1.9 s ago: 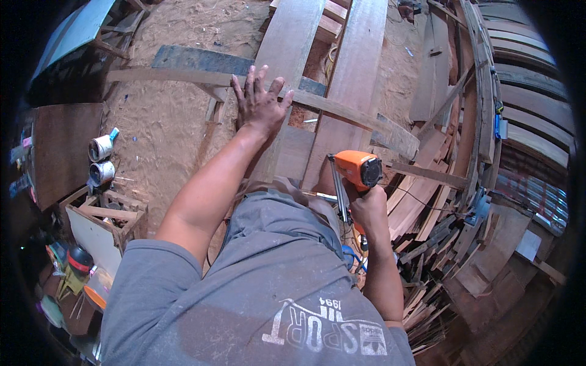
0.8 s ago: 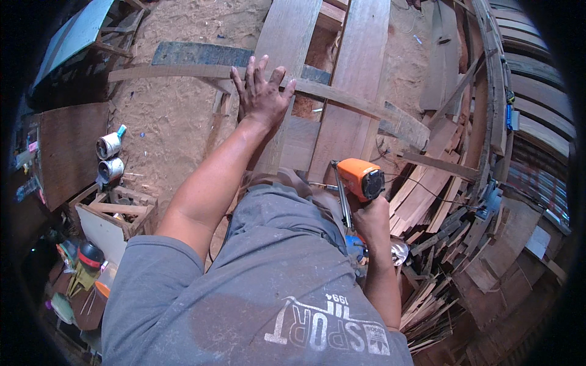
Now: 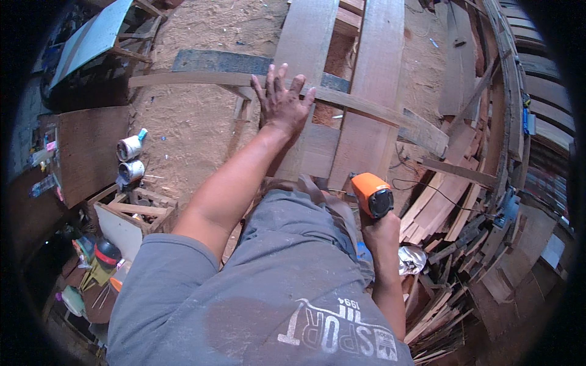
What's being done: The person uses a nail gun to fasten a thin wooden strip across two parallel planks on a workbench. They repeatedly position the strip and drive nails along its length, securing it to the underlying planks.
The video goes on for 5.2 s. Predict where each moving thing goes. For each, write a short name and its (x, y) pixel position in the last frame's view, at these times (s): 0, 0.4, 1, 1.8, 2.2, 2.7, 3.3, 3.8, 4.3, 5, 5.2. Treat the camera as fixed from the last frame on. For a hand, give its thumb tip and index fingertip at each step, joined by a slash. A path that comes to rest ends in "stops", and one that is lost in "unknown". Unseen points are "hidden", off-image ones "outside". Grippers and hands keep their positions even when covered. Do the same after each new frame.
orange pneumatic nail gun: (370, 198) (373, 194) (393, 234) (463, 207) (510, 187) (544, 148) (542, 65) (506, 15) hidden hidden hidden
thin wooden strip: (279, 84) (272, 83) (275, 83) (285, 17) (301, 11) outside outside outside outside outside outside
left hand: (312, 92)/(301, 78) (307, 89)/(299, 76) (332, 110)/(327, 85) (362, 45)/(343, 24) (385, 52)/(377, 29) (385, 35)/(373, 16) (398, 28)/(383, 9) outside outside stops
right hand: (363, 207)/(369, 204) (365, 204)/(373, 196) (380, 233)/(386, 229) (456, 210)/(457, 211) (501, 191)/(504, 188) (543, 150)/(538, 149) (540, 66)/(537, 67) (506, 18)/(505, 22) unknown

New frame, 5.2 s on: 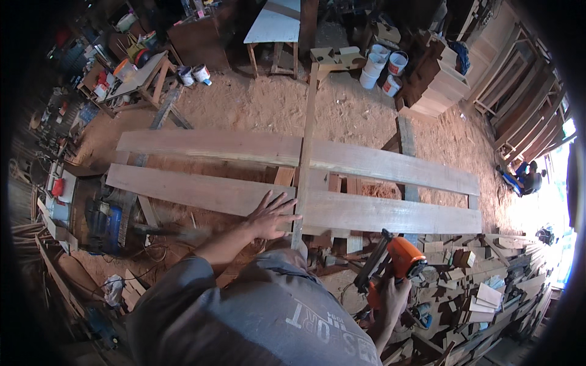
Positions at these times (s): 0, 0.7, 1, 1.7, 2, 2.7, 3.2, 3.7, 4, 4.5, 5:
orange pneumatic nail gun: (398, 260) (360, 246) (349, 244) (346, 174) (344, 176) (345, 177) (345, 176) (343, 175) (343, 176) (338, 172) (343, 177)
thin wooden strip: (306, 149) (314, 151) (320, 151) stops
left hand: (285, 235)/(300, 216) (293, 240)/(309, 221) (298, 242)/(316, 223) (295, 246)/(314, 227) stops
right hand: (391, 270)/(385, 273) (350, 257)/(348, 256) (337, 248)/(338, 250) (343, 179)/(349, 182) (341, 182)/(347, 186) (342, 181)/(348, 186) (340, 180)/(347, 184) stops

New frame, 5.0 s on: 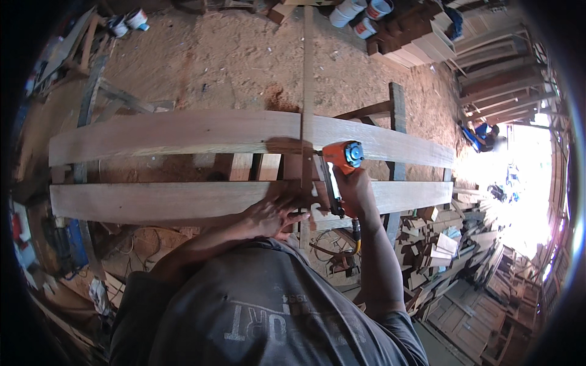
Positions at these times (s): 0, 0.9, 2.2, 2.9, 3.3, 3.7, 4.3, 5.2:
orange pneumatic nail gun: (341, 161) (342, 161) (345, 147) (343, 146) (343, 147) (343, 146) (341, 148) (344, 156)
right hand: (337, 167)/(340, 169) (340, 167)/(341, 166) (339, 154)/(340, 146) (339, 153)/(343, 155) (339, 153)/(341, 154) (338, 151)/(341, 153) (337, 155)/(340, 150) (339, 162)/(342, 165)

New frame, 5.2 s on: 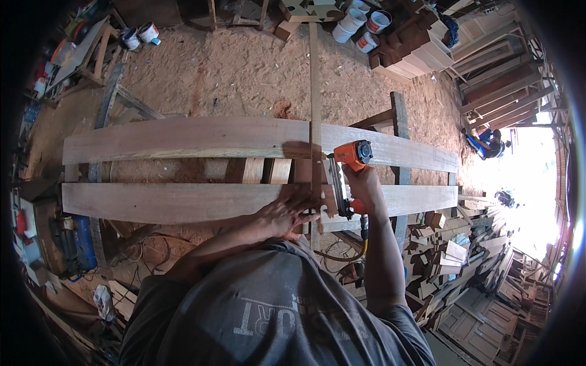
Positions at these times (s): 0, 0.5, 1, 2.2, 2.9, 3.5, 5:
orange pneumatic nail gun: (350, 161) (348, 160) (348, 160) (348, 159) (353, 184) (331, 144) (332, 149)
right hand: (345, 167)/(348, 169) (344, 167)/(347, 165) (345, 165)/(347, 163) (345, 164)/(348, 165) (347, 190)/(348, 199) (326, 149)/(330, 154) (325, 156)/(329, 157)

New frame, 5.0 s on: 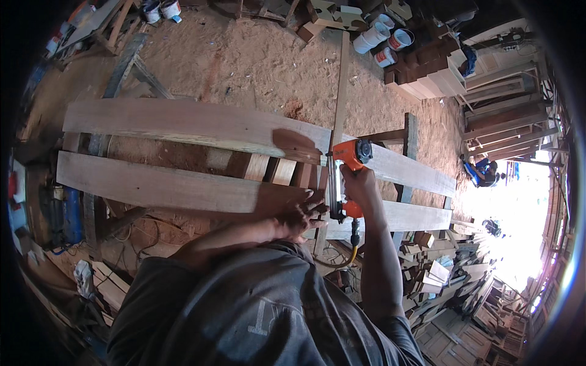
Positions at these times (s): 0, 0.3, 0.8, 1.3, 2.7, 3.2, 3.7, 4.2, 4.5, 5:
orange pneumatic nail gun: (349, 161) (347, 168) (348, 168) (346, 170) (363, 227) (363, 227) (362, 199) (358, 176) (355, 174) (353, 173)
thin wooden strip: (337, 136) (338, 137) (338, 138) (337, 137) (335, 141) (333, 140) (283, 134) (286, 130) stops
left hand: (304, 242)/(327, 223) (306, 243)/(328, 223) (306, 242)/(329, 223) (304, 242)/(329, 222) (298, 239)/(318, 220) (295, 238)/(317, 219) (248, 239)/(267, 210) (260, 161)/(247, 135) stops
right hand: (342, 166)/(344, 168) (341, 175)/(343, 174) (342, 174)/(343, 169) (340, 177)/(342, 172) (359, 231)/(358, 234) (358, 232)/(357, 233) (358, 203)/(356, 210) (352, 178)/(354, 185) (350, 178)/(350, 177) (348, 178)/(350, 173)

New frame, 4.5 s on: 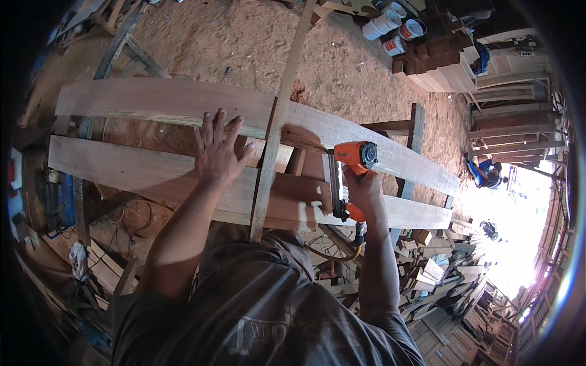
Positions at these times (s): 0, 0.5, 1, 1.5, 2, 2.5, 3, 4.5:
orange pneumatic nail gun: (353, 163) (350, 162) (349, 163) (355, 163) (357, 166) (356, 165) (354, 165) (361, 152)
right hand: (346, 168)/(347, 166) (345, 167)/(347, 161) (341, 169)/(345, 164) (349, 169)/(350, 167) (350, 171)/(351, 172) (350, 169)/(352, 167) (347, 170)/(351, 167) (353, 156)/(355, 160)

